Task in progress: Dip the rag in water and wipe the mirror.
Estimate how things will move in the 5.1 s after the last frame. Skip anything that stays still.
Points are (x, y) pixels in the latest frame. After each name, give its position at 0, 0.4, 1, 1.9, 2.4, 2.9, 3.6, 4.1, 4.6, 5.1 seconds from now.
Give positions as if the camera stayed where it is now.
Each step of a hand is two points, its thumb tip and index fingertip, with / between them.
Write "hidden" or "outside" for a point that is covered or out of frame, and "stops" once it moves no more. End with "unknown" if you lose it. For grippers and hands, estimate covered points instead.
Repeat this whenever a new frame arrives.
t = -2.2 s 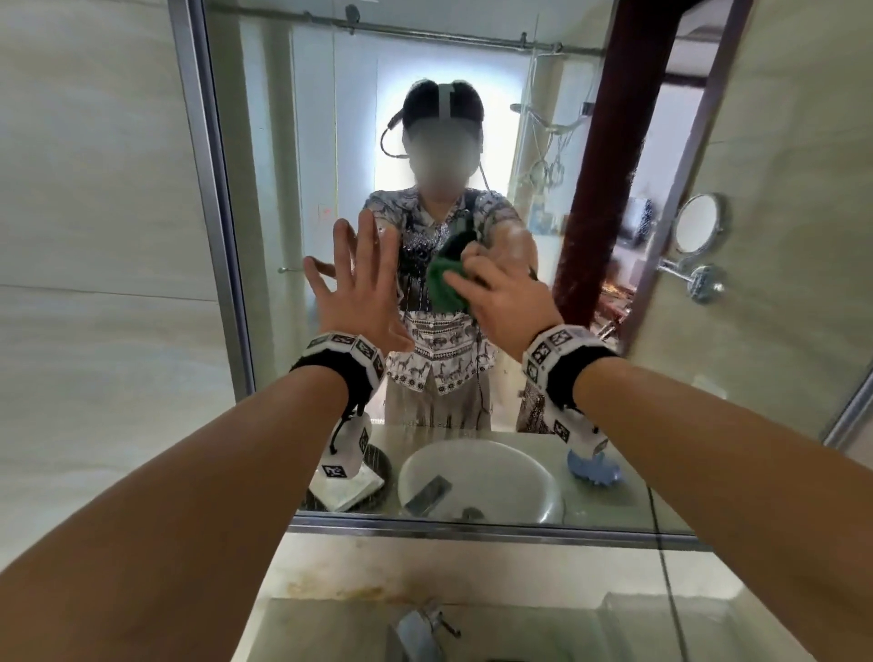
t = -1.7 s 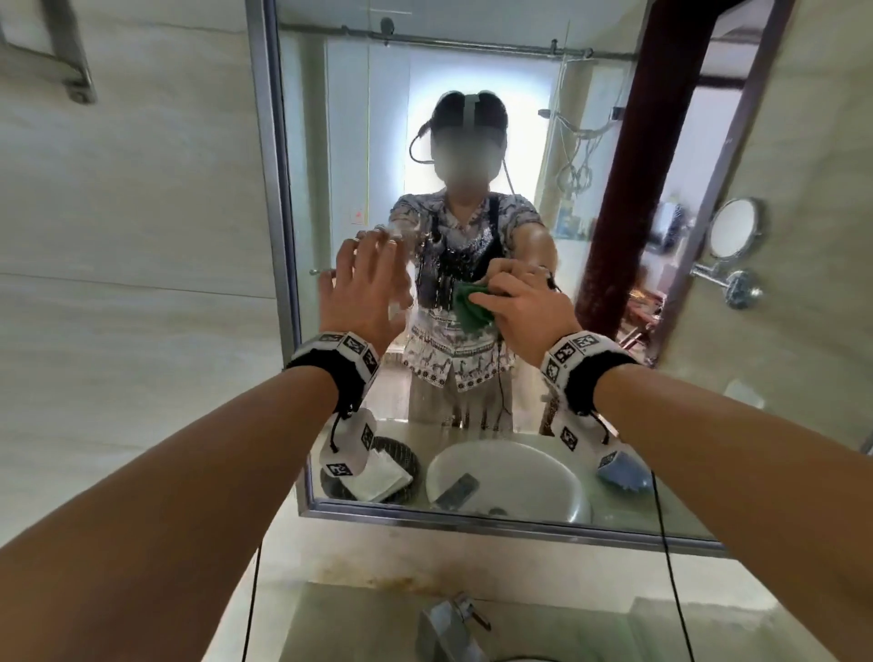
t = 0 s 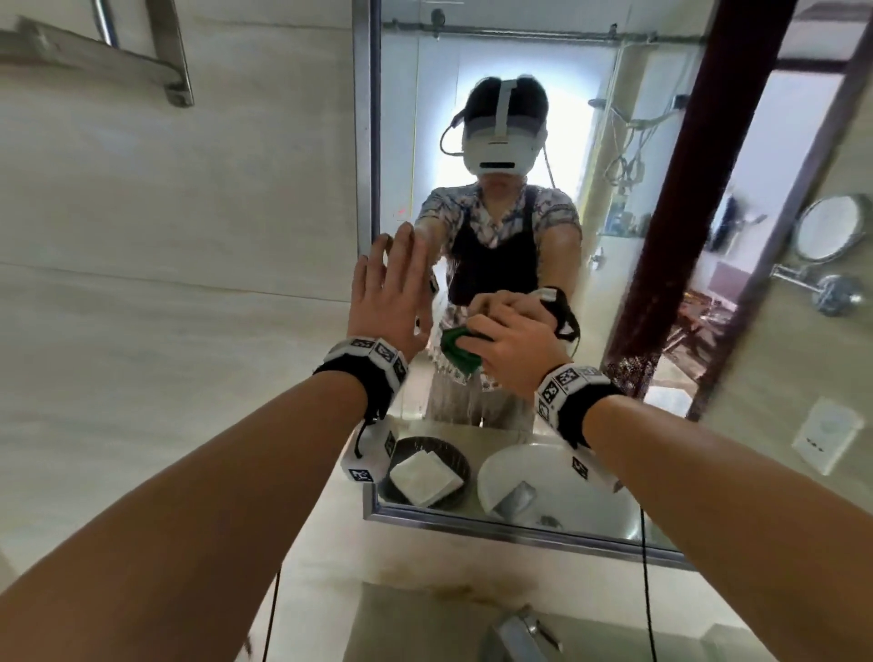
green rag: hidden (499, 221) (395, 369) (461, 360) (708, 428) outside outside outside outside outside

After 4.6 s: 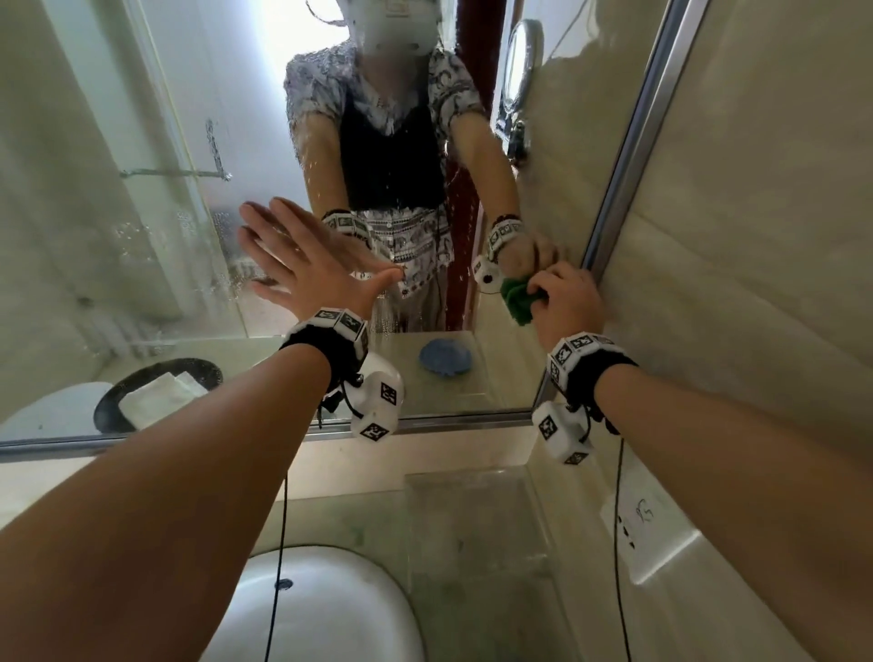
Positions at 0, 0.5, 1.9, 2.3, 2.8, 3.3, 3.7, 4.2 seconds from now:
green rag: (521, 300) (485, 201) (408, 302) (385, 177) (375, 340) (283, 181) (312, 343) (274, 163)
left hand: (406, 264)/(275, 214) (406, 269)/(277, 215) (291, 324)/(227, 210) (289, 319)/(233, 214) (295, 324)/(233, 213) (291, 321)/(230, 216) (245, 300)/(226, 226) (142, 322)/(79, 216)
right hand: (541, 300)/(530, 292) (509, 208)/(496, 192) (425, 305)/(406, 296) (396, 193)/(400, 151) (395, 338)/(380, 334) (326, 206)/(294, 165) (337, 344)/(316, 342) (304, 185)/(289, 139)

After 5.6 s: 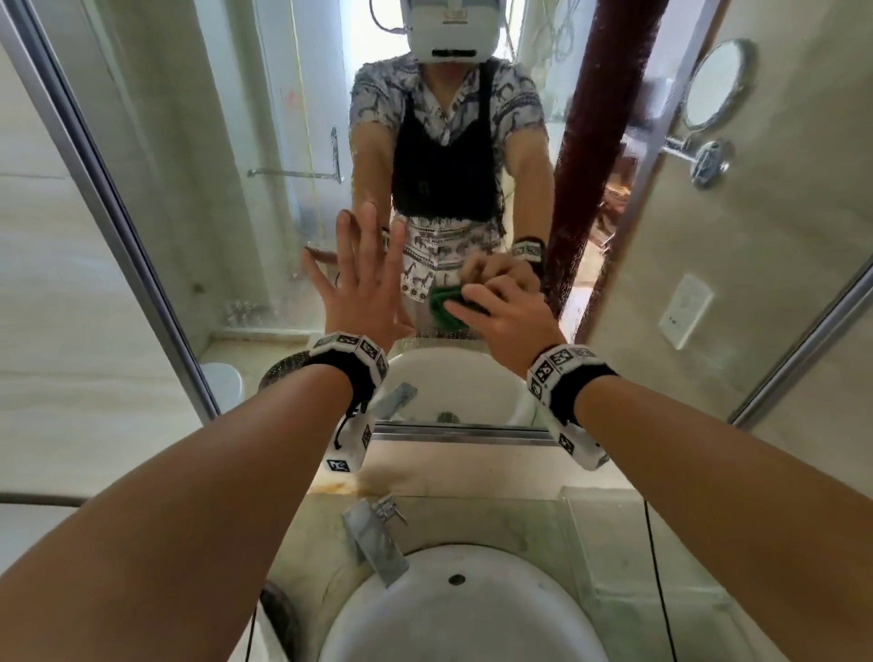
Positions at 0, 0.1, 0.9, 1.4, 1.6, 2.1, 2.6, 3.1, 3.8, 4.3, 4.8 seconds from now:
green rag: (452, 308) (455, 340) (416, 209) (388, 343) (388, 270) (319, 260) (337, 329) (265, 246) (229, 247) (199, 362) (254, 389)
left hand: (426, 334)/(391, 228) (434, 323)/(391, 229) (341, 323)/(272, 222) (343, 324)/(276, 230) (317, 327)/(273, 233) (276, 323)/(230, 220) (244, 305)/(227, 223) (163, 334)/(112, 241) (178, 346)/(120, 243) stops
right hand: (485, 318)/(454, 300) (484, 343)/(456, 333) (448, 225)/(428, 193) (415, 339)/(391, 335) (417, 280)/(397, 261) (342, 271)/(327, 248) (359, 334)/(336, 321) (297, 269)/(279, 233) (254, 264)/(240, 236) (228, 361)/(213, 353) (285, 403)/(269, 396)

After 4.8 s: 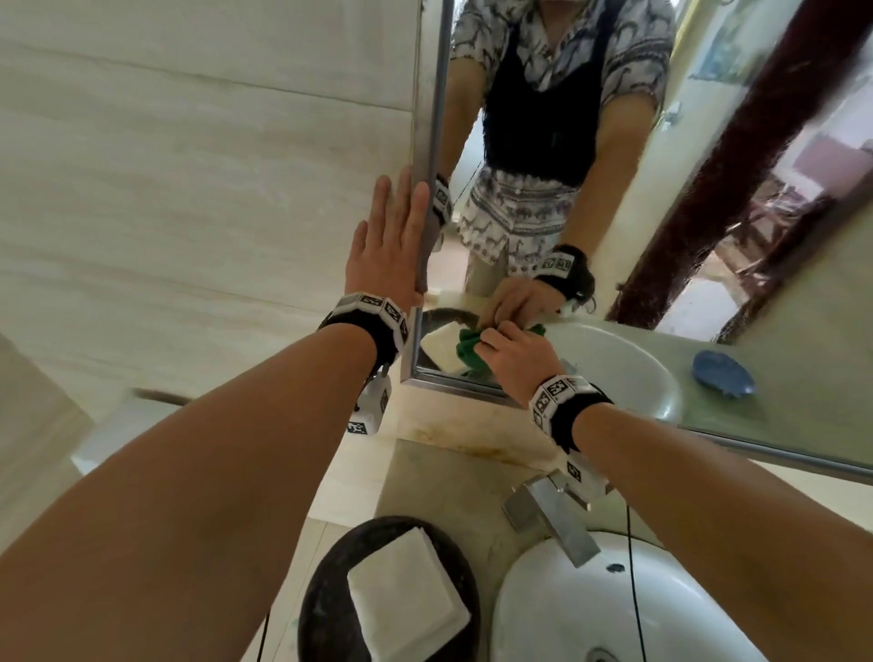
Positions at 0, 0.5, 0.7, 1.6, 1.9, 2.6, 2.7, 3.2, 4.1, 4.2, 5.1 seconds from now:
green rag: (473, 351) (604, 372) (708, 407) outside outside outside outside outside outside outside outside
left hand: (418, 293)/(411, 188) (437, 320)/(443, 291) (536, 365)/(542, 329) outside outside (841, 394)/outside (841, 396)/outside (837, 401)/outside (802, 424)/(808, 356) (788, 414)/(747, 356) (814, 377)/(678, 351)
right hand: (504, 370)/(490, 361) (635, 392)/(617, 374) (747, 423)/(724, 404) outside outside outside outside outside outside outside outside

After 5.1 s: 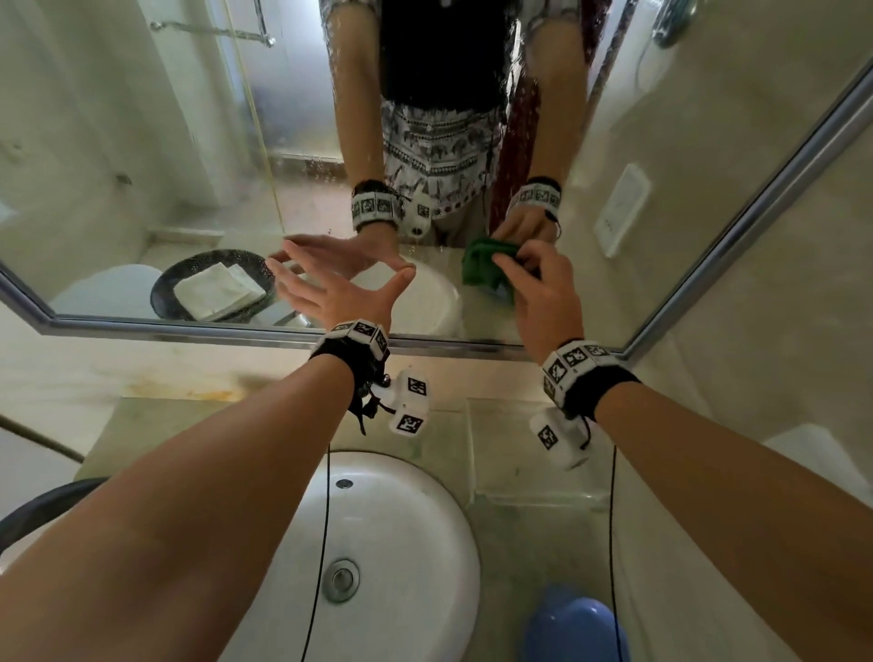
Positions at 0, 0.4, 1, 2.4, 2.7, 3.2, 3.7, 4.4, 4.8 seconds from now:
green rag: (488, 268) (425, 267) (406, 311) (238, 219) (262, 317) (154, 160) (207, 315) (74, 247) (93, 290)
left hand: (412, 260)/(290, 251) (395, 265)/(287, 250) (295, 279)/(182, 265) (194, 244)/(78, 254) (189, 244)/(60, 243) (188, 245)/(56, 243) (147, 265)/(37, 250) (47, 243)/outside (60, 268)/outside
right hand: (511, 282)/(504, 255) (455, 284)/(435, 257) (438, 327)/(421, 306) (317, 234)/(298, 209) (319, 329)/(300, 319) (252, 179)/(240, 155) (263, 328)/(250, 320) (187, 267)/(166, 244) (186, 307)/(175, 296)

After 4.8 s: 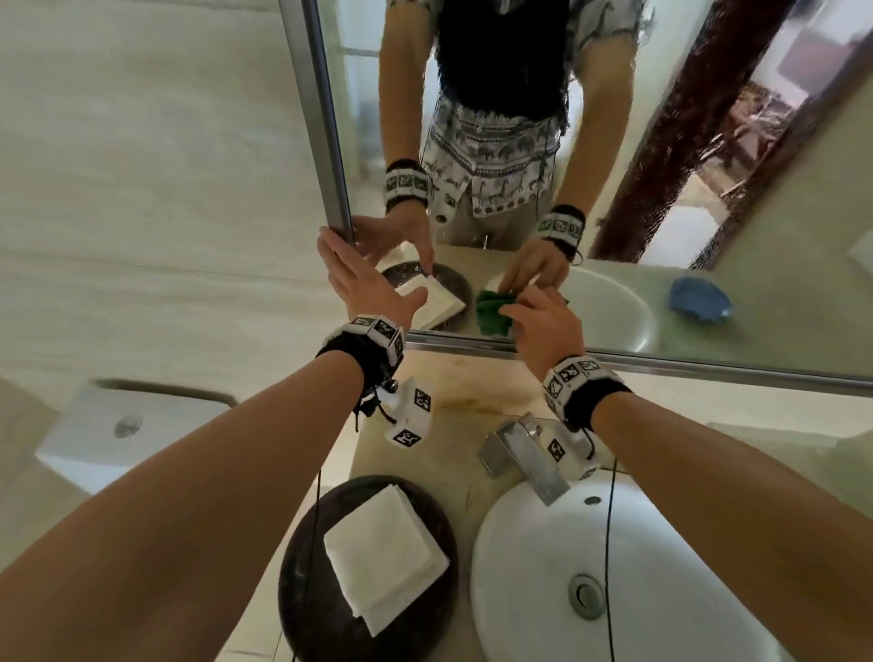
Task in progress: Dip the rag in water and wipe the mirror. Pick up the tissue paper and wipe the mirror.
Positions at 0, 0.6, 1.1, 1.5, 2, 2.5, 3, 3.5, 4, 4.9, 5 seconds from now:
green rag: (495, 313) (417, 281) (433, 328) (468, 363) (636, 553) outside outside outside stops
folded white tissue paper: (383, 556) (383, 556) (383, 556) (383, 556) (383, 556) (383, 556) (383, 556) (383, 556) (383, 552) (389, 568) (395, 572)
left hand: (426, 288)/(328, 238) (372, 288)/(317, 190) (349, 278)/(317, 188) (372, 357)/(365, 314) (547, 526)/(542, 479) outside/(660, 632) outside/(630, 628) (421, 638)/(410, 593) (349, 574)/(311, 546) (355, 566)/(339, 556) (358, 567)/(345, 550)
right hand: (515, 326)/(505, 315) (447, 293)/(434, 277) (454, 329)/(444, 323) (491, 350)/(479, 343) (659, 540)/(632, 517) outside outside (560, 647)/(540, 625) (431, 597)/(427, 563) (423, 573)/(436, 558) (430, 574)/(439, 559)

